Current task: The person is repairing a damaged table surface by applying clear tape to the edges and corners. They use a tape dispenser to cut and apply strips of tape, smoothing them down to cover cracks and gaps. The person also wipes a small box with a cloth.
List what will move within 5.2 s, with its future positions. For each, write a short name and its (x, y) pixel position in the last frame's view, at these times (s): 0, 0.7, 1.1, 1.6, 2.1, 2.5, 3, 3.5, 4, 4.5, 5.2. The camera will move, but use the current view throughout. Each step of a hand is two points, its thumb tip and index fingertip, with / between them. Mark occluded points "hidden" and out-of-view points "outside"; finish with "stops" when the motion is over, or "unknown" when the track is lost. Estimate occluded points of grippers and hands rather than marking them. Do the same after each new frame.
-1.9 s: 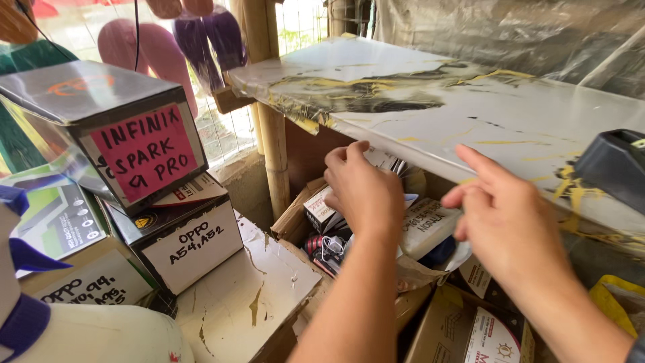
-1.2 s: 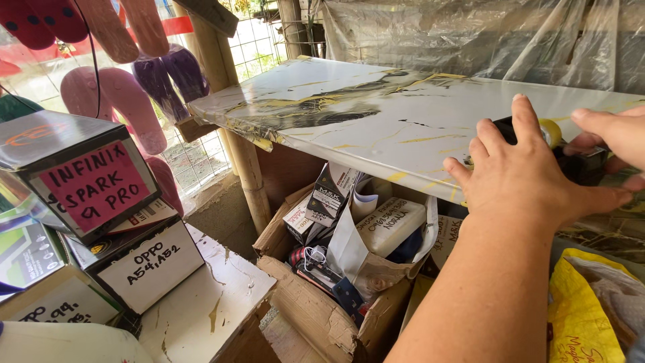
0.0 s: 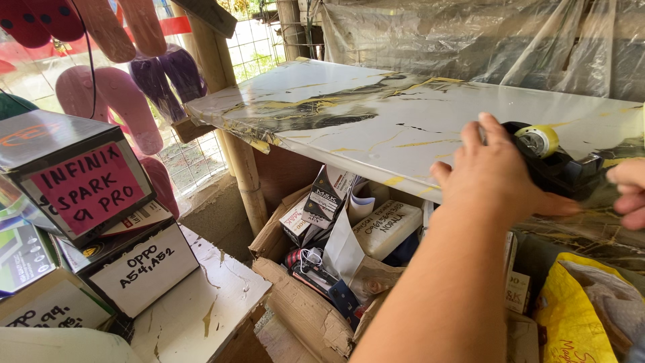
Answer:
black tape dispenser: (549, 161) (497, 173) stops
strip of clear tape: hidden (302, 174) (271, 171) (257, 169) hidden hidden hidden hidden hidden hidden hidden
left hand: (574, 210)/(477, 110) (290, 169)/(285, 153) (264, 177)/(241, 151) (255, 172)/(245, 167) (255, 167)/(248, 159) (261, 164)/(257, 157) (261, 160)/(268, 160) (263, 151)/(272, 156) (265, 151)/(272, 153) (259, 146)/(264, 144) (257, 139)/(263, 138)

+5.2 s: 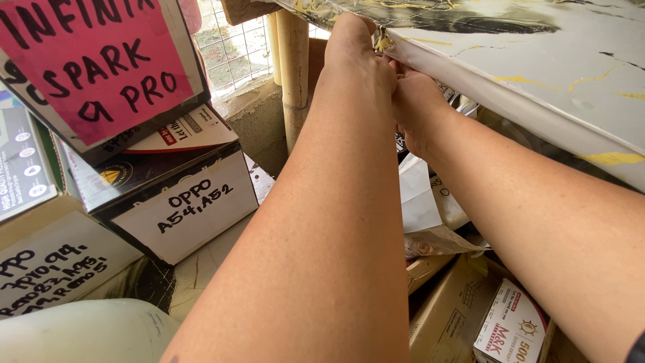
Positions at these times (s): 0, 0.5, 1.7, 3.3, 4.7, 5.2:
left hand: (369, 14)/(373, 17) (370, 13)/(376, 18) (381, 26)/(397, 38) outside outside/(606, 54) outside/(618, 85)
right hand: (371, 79)/(373, 72) (378, 62)/(376, 53) (433, 149)/(447, 101) outside outside outside

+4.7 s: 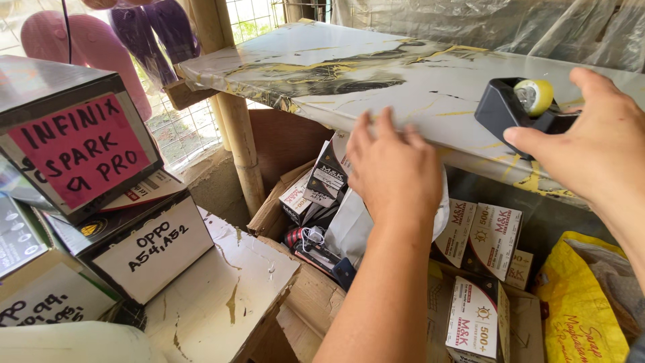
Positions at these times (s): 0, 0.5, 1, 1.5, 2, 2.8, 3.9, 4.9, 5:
black tape dispenser: (526, 113) (398, 106) (98, 173) outside hidden hidden hidden hidden hidden
left hand: (413, 130)/(387, 114) (362, 119)/(375, 136) outside/(102, 177) outside unknown
right hand: (520, 137)/(592, 76) (395, 141)/(453, 66) outside/(35, 93) unknown

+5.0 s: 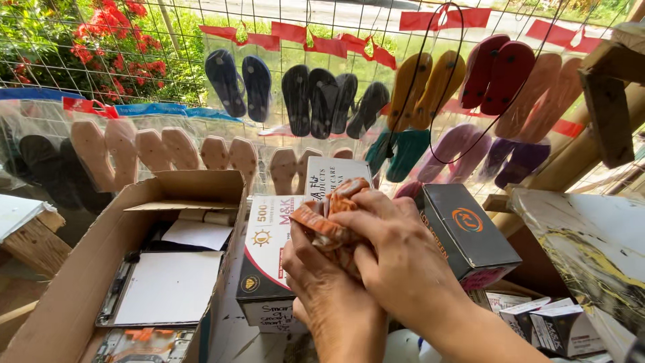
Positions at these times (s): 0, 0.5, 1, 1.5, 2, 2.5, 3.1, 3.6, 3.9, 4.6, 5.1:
orange patterned cloth: (331, 220) (350, 178) (357, 154) (374, 144) (385, 158) (420, 154) (385, 179) (410, 145) (471, 213) (517, 241) (477, 192)
white box with pink label: (338, 207) (349, 227) (357, 222) (355, 212) (346, 198) (364, 208) (381, 238) (372, 237) (393, 239) (431, 222) (412, 225)
left hand: (370, 248)/(290, 213) (384, 270)/(282, 183) (380, 278)/(291, 179) (378, 268)/(282, 179) (355, 209)/(279, 186) (359, 250)/(283, 179) (381, 282)/(378, 244) (377, 306)/(324, 222) (327, 284)/(357, 226) (431, 241)/(493, 159) (420, 242)/(486, 166)
right hand: (361, 245)/(341, 215) (369, 196)/(338, 181) (380, 160)/(340, 148) (402, 157)/(370, 138) (399, 176)/(394, 142) (439, 165)/(435, 129) (393, 181)/(377, 185) (438, 164)/(405, 139) (488, 221)/(480, 190) (538, 275)/(559, 226) (490, 251)/(499, 194)

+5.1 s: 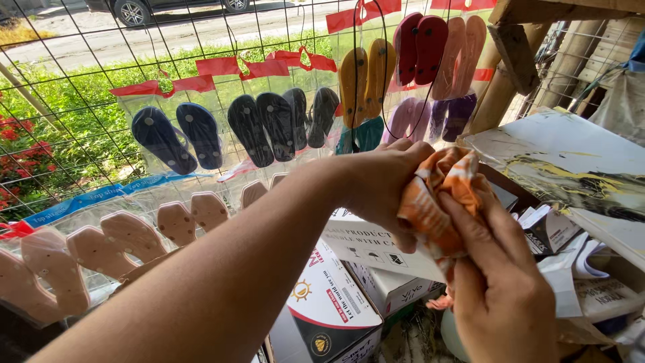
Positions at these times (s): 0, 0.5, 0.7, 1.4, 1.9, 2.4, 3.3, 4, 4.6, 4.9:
orange patterned cloth: (443, 202) (452, 270) (529, 246) (430, 168) (523, 96) outside outside outside outside outside
white box with pink label: (388, 232) (393, 223) (387, 249) (373, 265) (541, 170) outside outside outside outside outside
left hand: (403, 253)/(435, 158) (385, 249)/(441, 160) (353, 270)/(438, 212) (414, 342)/(326, 245) (518, 264)/(425, 139) outside/(613, 94) outside/(606, 140) outside/(603, 161) (644, 191)/(599, 152) (634, 177)/(593, 141)
right hand: (470, 243)/(459, 189) (488, 302)/(469, 245) (545, 248)/(535, 212) (450, 184)/(418, 160) (553, 103)/(527, 108) outside outside outside outside outside

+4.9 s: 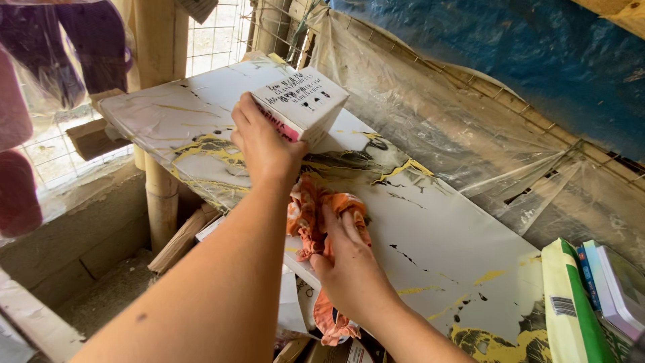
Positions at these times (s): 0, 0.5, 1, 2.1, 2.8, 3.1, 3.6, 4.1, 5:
orange patterned cloth: (322, 222) (322, 210) (310, 213) hidden hidden hidden hidden hidden hidden
white box with pink label: (300, 109) (296, 93) (277, 88) hidden hidden hidden hidden hidden hidden
left hand: (301, 146)/(247, 94) (303, 120)/(250, 73) (276, 103)/(213, 84) unknown
right hand: (318, 259)/(332, 204) (324, 250)/(330, 197) (337, 230)/(335, 198) unknown

